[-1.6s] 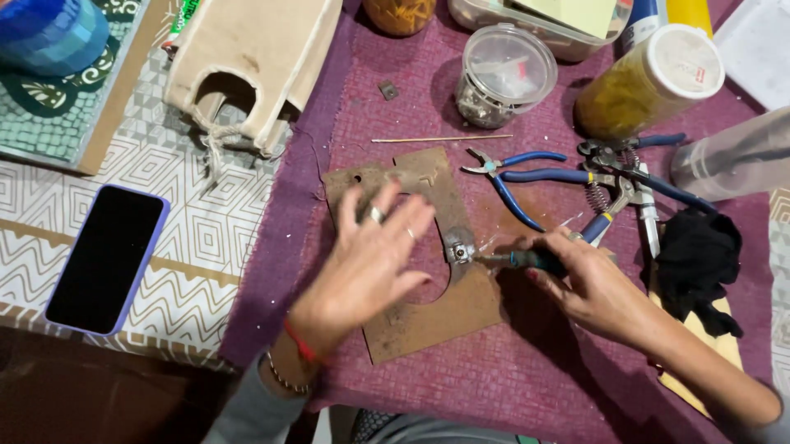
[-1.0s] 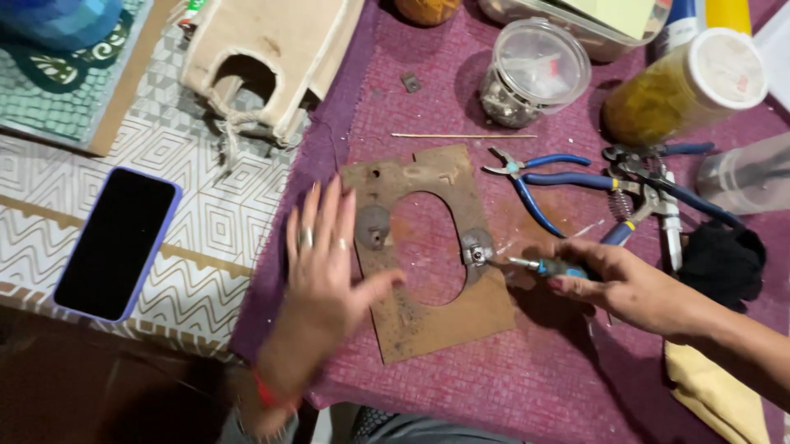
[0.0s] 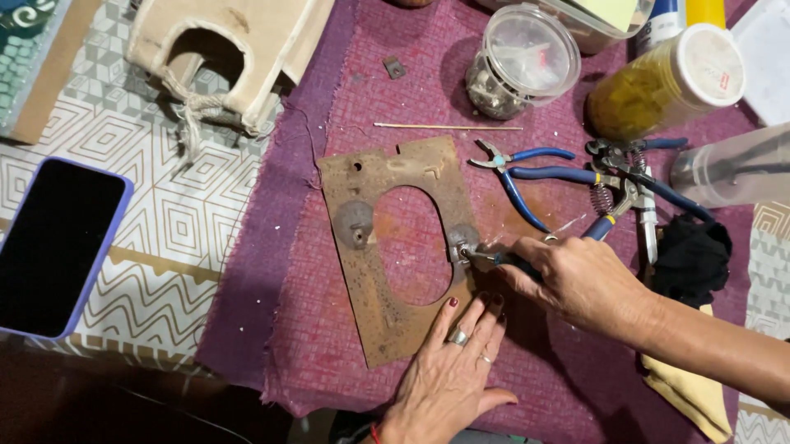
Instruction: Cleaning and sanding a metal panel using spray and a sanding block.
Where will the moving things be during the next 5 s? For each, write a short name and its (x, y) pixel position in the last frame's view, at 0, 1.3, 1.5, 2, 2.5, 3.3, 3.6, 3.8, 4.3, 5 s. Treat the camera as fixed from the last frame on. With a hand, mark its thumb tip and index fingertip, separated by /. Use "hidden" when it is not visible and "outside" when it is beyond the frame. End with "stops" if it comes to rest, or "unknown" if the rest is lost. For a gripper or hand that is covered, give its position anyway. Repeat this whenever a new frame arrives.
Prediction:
stubby screwdriver: (512, 261) (493, 258) (481, 251) (478, 255) (474, 257) (472, 255) (475, 256) (472, 253) (501, 267) (504, 259)
left hand: (516, 397)/(500, 319) (516, 397)/(501, 309) (511, 371)/(500, 321) (490, 352)/(493, 307) (491, 355)/(497, 310) (495, 353)/(498, 306) (494, 353)/(494, 315) stops
right hand: (510, 275)/(531, 268) (502, 271)/(535, 271) (488, 258)/(520, 256) (482, 266)/(516, 258) (493, 259)/(519, 268) (492, 261)/(515, 267) (500, 261)/(518, 262) (497, 261)/(512, 264) (506, 281)/(530, 270) (507, 273)/(516, 260)

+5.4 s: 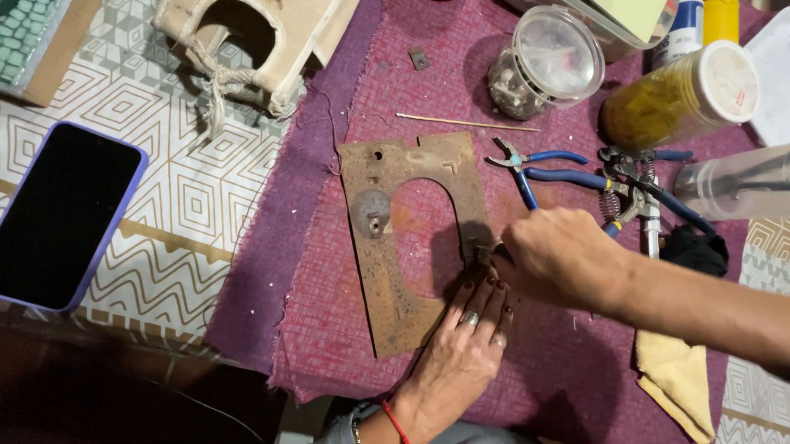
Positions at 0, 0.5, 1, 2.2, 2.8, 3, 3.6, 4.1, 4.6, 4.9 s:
rusty metal panel with oval cutout: (425, 243) (421, 247) (423, 246) (424, 242) (425, 243) (431, 244) (435, 253) (431, 251) (450, 247) (450, 247)
stubby screwdriver: (500, 252) hidden hidden hidden (495, 258) (526, 261) (589, 327) (592, 338) stops
small blue-handled pliers: (530, 168) (530, 168) (530, 168) (530, 168) (530, 168) (530, 168) (530, 168) (522, 180) (547, 229) (546, 262)
left hand: (499, 344)/(499, 317) (495, 341)/(500, 306) (492, 339)/(500, 304) (496, 344)/(498, 313) (499, 337)/(502, 311) (501, 342)/(505, 312) (496, 352)/(511, 325) (489, 355)/(507, 324) (514, 316)/(521, 305) (553, 303)/(575, 177)
right hand: (506, 255)/(536, 272) (500, 244)/(535, 257) (494, 234)/(523, 257) (492, 241)/(523, 251) (528, 256)/(505, 237) (538, 275)/(536, 250) (561, 285)/(586, 246) (540, 222)/(548, 151) (579, 228)/(595, 195) (554, 252)/(569, 199)

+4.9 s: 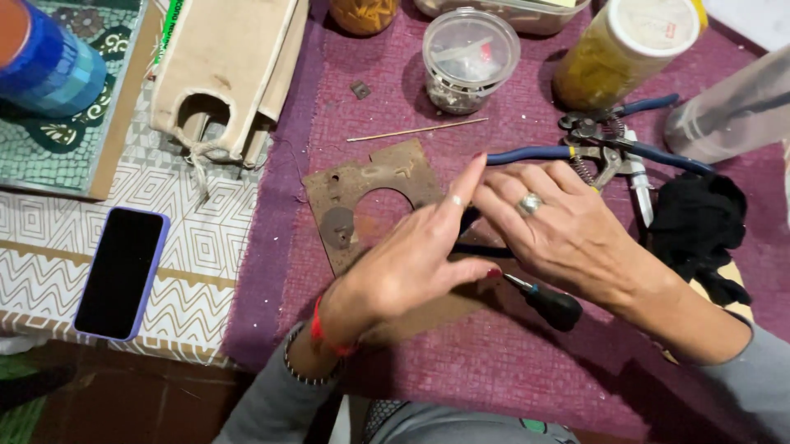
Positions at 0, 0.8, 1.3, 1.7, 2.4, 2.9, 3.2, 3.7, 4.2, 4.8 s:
rusty metal panel with oval cutout: (393, 244) (393, 244) (393, 244) (393, 244) (393, 244) (400, 239) (398, 237) (408, 240) stops
small blue-handled pliers: (472, 234) (475, 216) (477, 219) (476, 222) (469, 220) (461, 228) (462, 226) (455, 229) (449, 227) (444, 223)
left hand: (486, 271)/(473, 154) (475, 195)/(462, 187) (435, 205)/(463, 174) (405, 195)/(422, 152) (420, 210)/(440, 170) (386, 189)/(396, 161) (424, 270)/(356, 218) (454, 326)/(374, 273) stops
right hand: (480, 224)/(473, 174) (642, 266)/(497, 132) (500, 244)/(526, 142) (496, 243)/(524, 153) (469, 223)/(505, 172) (462, 201)/(498, 189) (473, 210)/(499, 197) (478, 224)/(495, 204) (475, 223)/(491, 200) (460, 227)/(480, 195)

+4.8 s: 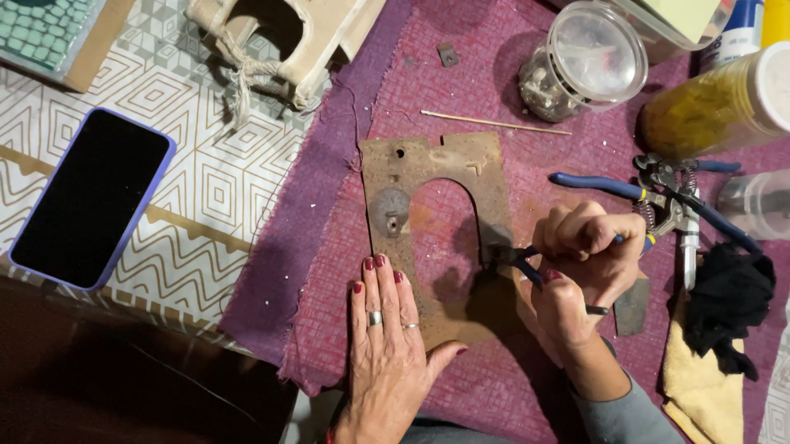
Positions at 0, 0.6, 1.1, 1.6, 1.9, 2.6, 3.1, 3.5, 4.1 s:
small blue-handled pliers: (531, 260) (540, 261) (558, 269) (617, 275) (582, 280) (548, 266) (540, 262) (555, 275) (543, 271)
right hand: (548, 270)/(592, 244) (551, 281)/(583, 249) (570, 280)/(588, 253) (697, 291)/(726, 258) (625, 296)/(677, 233) (569, 254)/(636, 245) (574, 246)/(620, 266) (600, 297)/(658, 262) (569, 274)/(632, 266)

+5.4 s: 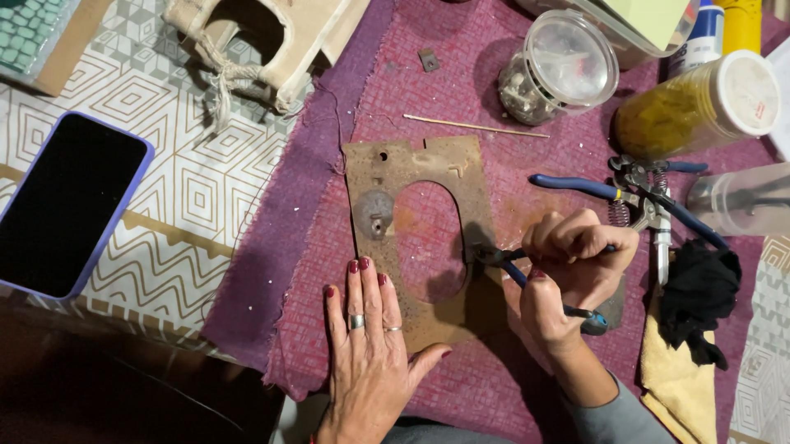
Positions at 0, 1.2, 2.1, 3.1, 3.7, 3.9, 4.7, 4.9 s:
rusty metal panel with oval cutout: (428, 247) (427, 247) (427, 261) (421, 266) (419, 267) (418, 268) (461, 269) (471, 279)
stubby screwdriver: (592, 321) (592, 321) (592, 321) (590, 350) (602, 173) stops
small blue-handled pliers: (520, 264) (537, 293) hidden (590, 223) (590, 223) (572, 224) (605, 187) (588, 195)
gray sandpaper piece: hidden (607, 304) (607, 304) (607, 304) (607, 304) (607, 304) (597, 315) (594, 318)
left hand: (451, 347)/(384, 278) (445, 352)/(385, 280) (462, 361)/(470, 335) (444, 387)/(441, 345) (439, 368)/(464, 345) (437, 373)/(458, 344) (545, 351)/(539, 336) (472, 377)/(490, 345)
right hand: (543, 275)/(586, 251) (543, 331)/(560, 320) (527, 237)/(526, 181) (601, 381)/(610, 344) (614, 199)/(619, 176) (556, 272)/(553, 244) (635, 255)/(646, 218) (642, 337)/(650, 312)

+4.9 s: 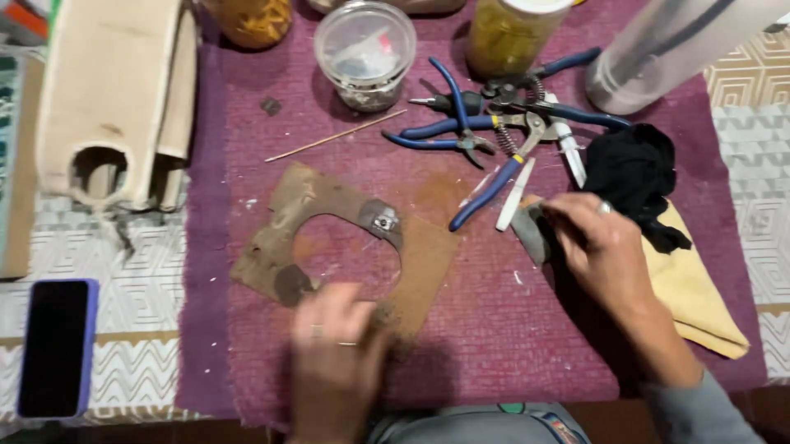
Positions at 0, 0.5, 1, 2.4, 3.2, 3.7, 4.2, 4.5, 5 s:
rusty metal panel with oval cutout: (346, 255) (341, 254) (341, 254) (354, 267) (346, 285) (348, 262) (345, 248) (335, 254) (338, 254)
gray sandpaper piece: (532, 231) (543, 227) (485, 312) (479, 210) (513, 196) (480, 231) (421, 163) (365, 167) (450, 204)
left hand: (390, 335)/(372, 303) (227, 292)/(218, 254) (226, 272)/(223, 231) (246, 327)/(226, 328) (243, 337)/(214, 333) (278, 264)/(258, 259) (272, 330)/(283, 308) (310, 370)/(315, 334) (266, 303)/(274, 331)
right hand: (557, 230)/(548, 204) (537, 239)/(543, 202) (462, 316)/(433, 303) (484, 206)/(473, 193) (510, 208)/(483, 199) (468, 234)/(462, 234) (420, 174)/(404, 171) (368, 174)/(369, 181) (446, 216)/(440, 178)

